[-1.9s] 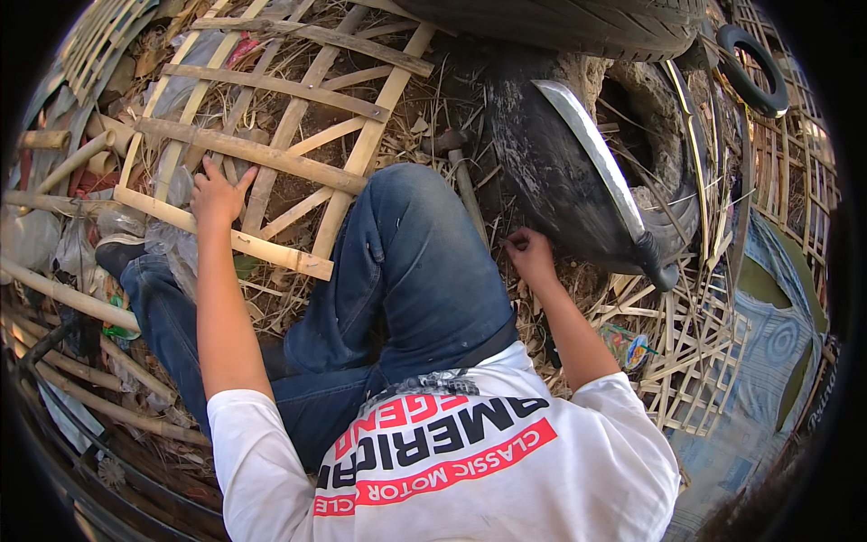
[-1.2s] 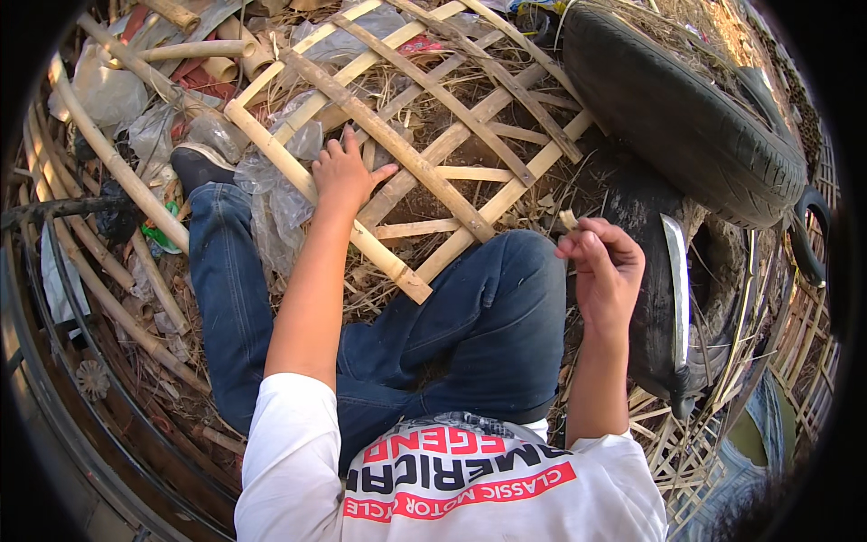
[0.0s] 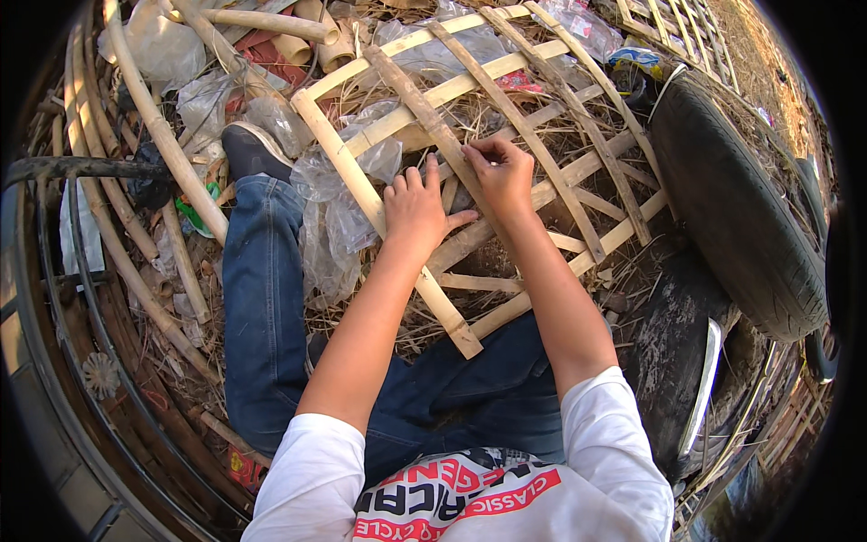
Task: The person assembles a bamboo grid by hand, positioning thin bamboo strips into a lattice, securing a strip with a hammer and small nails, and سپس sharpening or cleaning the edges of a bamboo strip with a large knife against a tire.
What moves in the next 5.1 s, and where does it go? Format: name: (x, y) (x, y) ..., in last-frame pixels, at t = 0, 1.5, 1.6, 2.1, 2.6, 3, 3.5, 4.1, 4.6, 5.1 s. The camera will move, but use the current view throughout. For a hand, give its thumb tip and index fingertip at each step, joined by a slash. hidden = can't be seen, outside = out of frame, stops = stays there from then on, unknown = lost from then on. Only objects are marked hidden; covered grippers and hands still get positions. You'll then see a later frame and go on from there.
hammer with pale handle: (611, 326) (611, 326) (611, 326) (611, 326) (611, 326) (611, 326) (611, 326) (611, 326) (610, 319) (629, 348)
left hand: (473, 218)/(429, 156) (468, 169)/(461, 144) (467, 166)/(462, 144) (468, 168)/(454, 142) (463, 167)/(456, 146) (462, 161)/(458, 148) (462, 157)/(456, 151) (456, 153)/(449, 148) (457, 156)/(453, 150) (461, 157)/(457, 155)
right hand: (469, 149)/(474, 148) (471, 158)/(473, 153) (471, 157)/(473, 152) (471, 162)/(472, 157) (470, 163)/(471, 157) (478, 166)/(470, 156) (496, 167)/(479, 143) (592, 383)/(606, 371) (591, 356)/(599, 355) (614, 379)/(635, 357)

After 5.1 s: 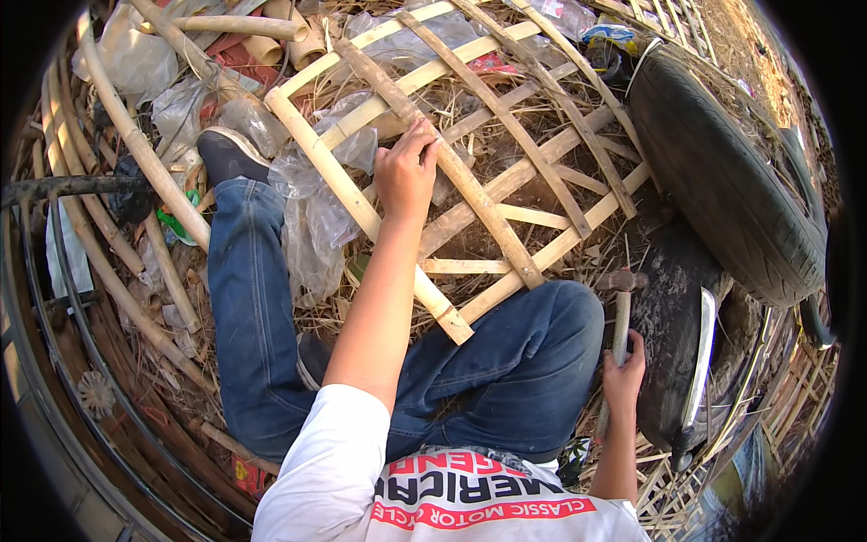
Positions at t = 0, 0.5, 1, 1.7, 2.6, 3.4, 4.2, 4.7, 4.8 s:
hammer with pale handle: (622, 322) (547, 196) (486, 158) (491, 151) (487, 152) (485, 157) (489, 157) (486, 158) (500, 143)
right hand: (610, 355)/(629, 331) (547, 247)/(565, 199) (500, 201)/(505, 157) (503, 199)/(507, 155) (501, 199)/(502, 158) (499, 197)/(501, 157) (502, 207)/(505, 167) (502, 204)/(502, 164) (508, 198)/(512, 154)

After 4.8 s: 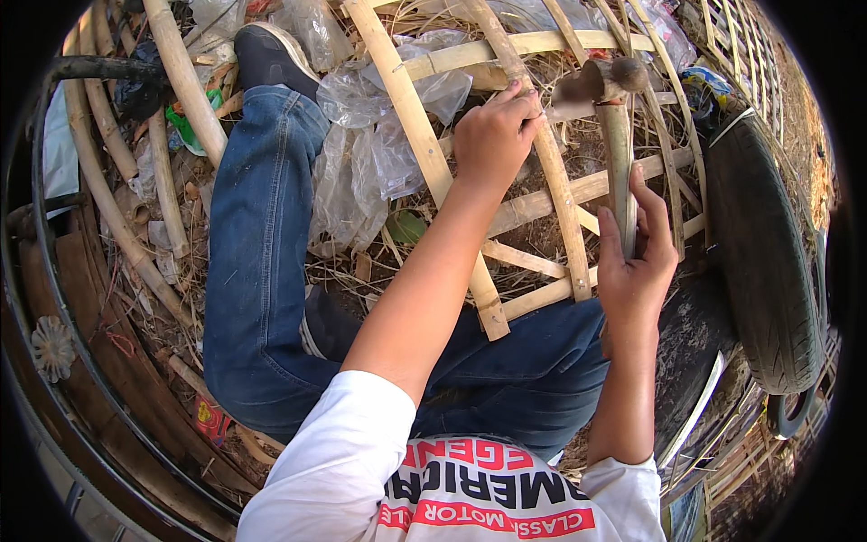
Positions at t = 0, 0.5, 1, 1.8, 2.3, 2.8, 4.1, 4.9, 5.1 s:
hammer with pale handle: (618, 152) (607, 152) (674, 275) (605, 360) (602, 353) (646, 366) (606, 146) (610, 138) (587, 146)
small nail: (540, 114) (537, 115) (539, 118) (524, 113) (525, 108) (529, 99) (537, 101) (540, 92) (534, 93)
left hand: (537, 120)/(532, 109) (537, 124)/(532, 110) (541, 122)/(532, 105) (522, 111)/(519, 97) (526, 121)/(518, 100) (529, 116)/(517, 94) (536, 123)/(522, 96) (540, 123)/(522, 100) (538, 124)/(517, 103)
right hand: (607, 211)/(629, 169) (603, 213)/(620, 170) (654, 318)/(682, 288) (604, 373)/(614, 369) (589, 376)/(599, 370) (624, 388)/(634, 385) (596, 207)/(616, 161) (605, 196)/(626, 150) (599, 202)/(609, 156)

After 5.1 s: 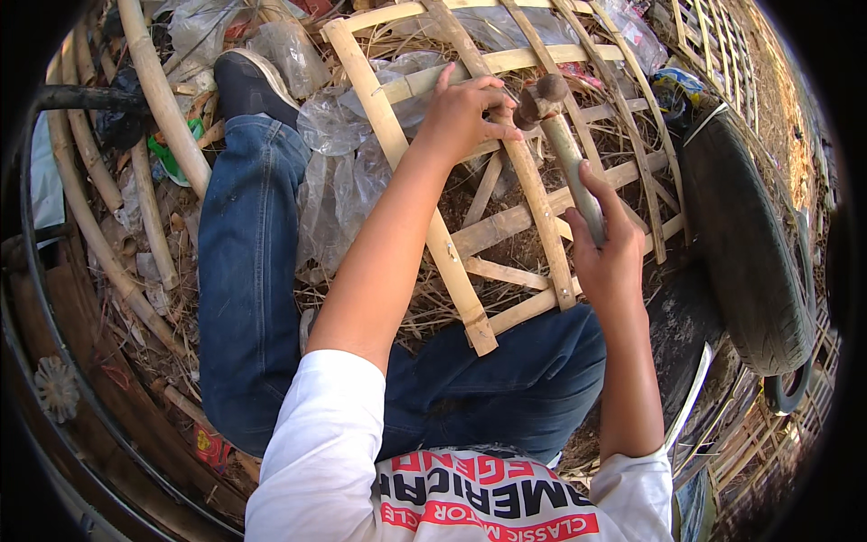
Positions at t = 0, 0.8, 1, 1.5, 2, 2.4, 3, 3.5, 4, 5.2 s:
hammer with pale handle: (569, 159) (580, 156) (569, 148) (596, 152) (579, 149) (579, 164) (574, 145) (589, 165) (586, 174) (570, 157)
left hand: (519, 136)/(498, 115) (519, 135)/(507, 109) (524, 133)/(503, 110) (522, 145)/(517, 102) (528, 181)/(510, 92) (526, 185)/(516, 96) (509, 181)/(506, 108) (507, 154)/(526, 96) (535, 168)/(522, 95) (531, 187)/(506, 99)
right hand: (582, 212)/(591, 167) (589, 213)/(594, 167) (581, 206)/(584, 163) (595, 209)/(611, 168) (578, 194)/(592, 174) (579, 205)/(594, 185) (580, 197)/(593, 149) (593, 208)/(606, 170) (588, 215)/(603, 182) (575, 197)/(586, 151)

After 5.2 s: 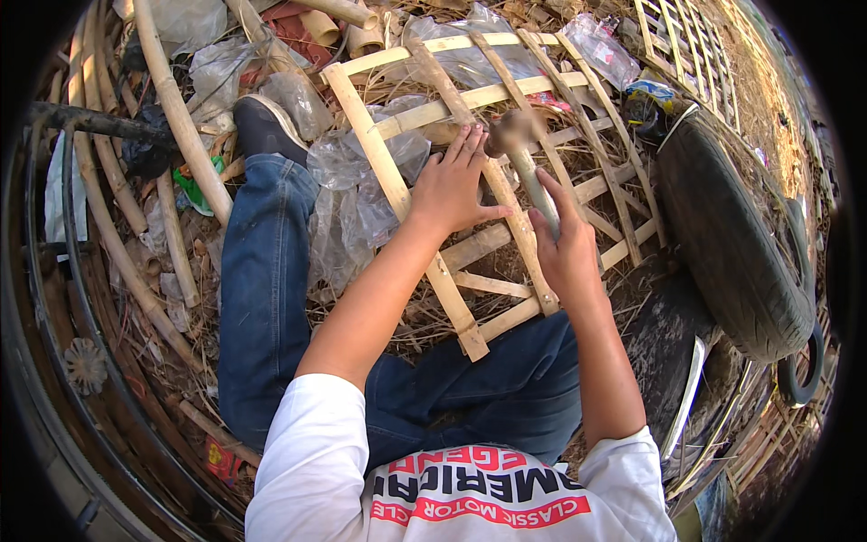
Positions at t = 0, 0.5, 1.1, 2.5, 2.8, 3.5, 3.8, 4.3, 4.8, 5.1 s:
hammer with pale handle: (530, 179) (538, 186) (527, 173) (529, 162) (551, 148) (548, 147) (551, 153) (556, 148) (535, 156) (525, 150)
left hand: (507, 211)/(480, 136) (490, 211)/(482, 134) (498, 231)/(476, 145) stops
right hand: (538, 213)/(543, 172) (532, 215)/(545, 206) (533, 209)/(541, 166) (537, 203)/(540, 165) (540, 202)/(543, 163) (550, 191)/(557, 153) (541, 200)/(547, 166) (546, 197)/(554, 164) (555, 196)/(556, 160) (549, 193)/(550, 154)

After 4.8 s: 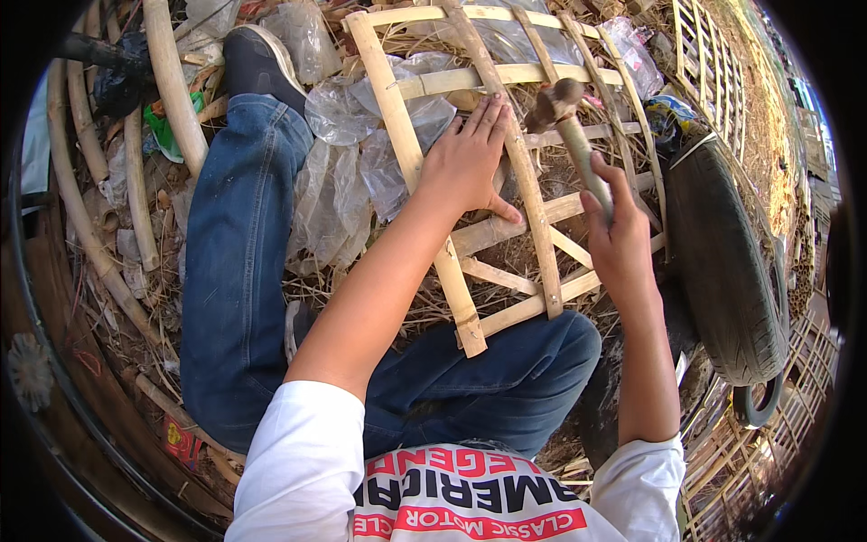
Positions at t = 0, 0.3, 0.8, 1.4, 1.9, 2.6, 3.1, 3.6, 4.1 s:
hammer with pale handle: (580, 152) (575, 144) (561, 173) (586, 164) (563, 165) (559, 182) (624, 213) (612, 377) (577, 376)
bamboo lattice panel: (539, 140) (539, 140) (539, 140) (539, 140) (539, 140) (539, 140) (539, 140) (539, 140) (549, 162)
left hand: (515, 219)/(504, 105) (517, 217)/(506, 103) (516, 217)/(506, 103) (515, 221)/(505, 108) (516, 220)/(503, 106) (512, 215)/(499, 104) (510, 211)/(501, 99) (493, 147)/(481, 104) (450, 158)/(449, 174)
right hand: (592, 198)/(600, 161) (592, 195)/(603, 155) (575, 221)/(582, 183) (583, 214)/(596, 179) (576, 210)/(586, 176) (578, 211)/(585, 179) (625, 241)/(638, 216) (603, 386)/(612, 375) (577, 361)/(581, 355)

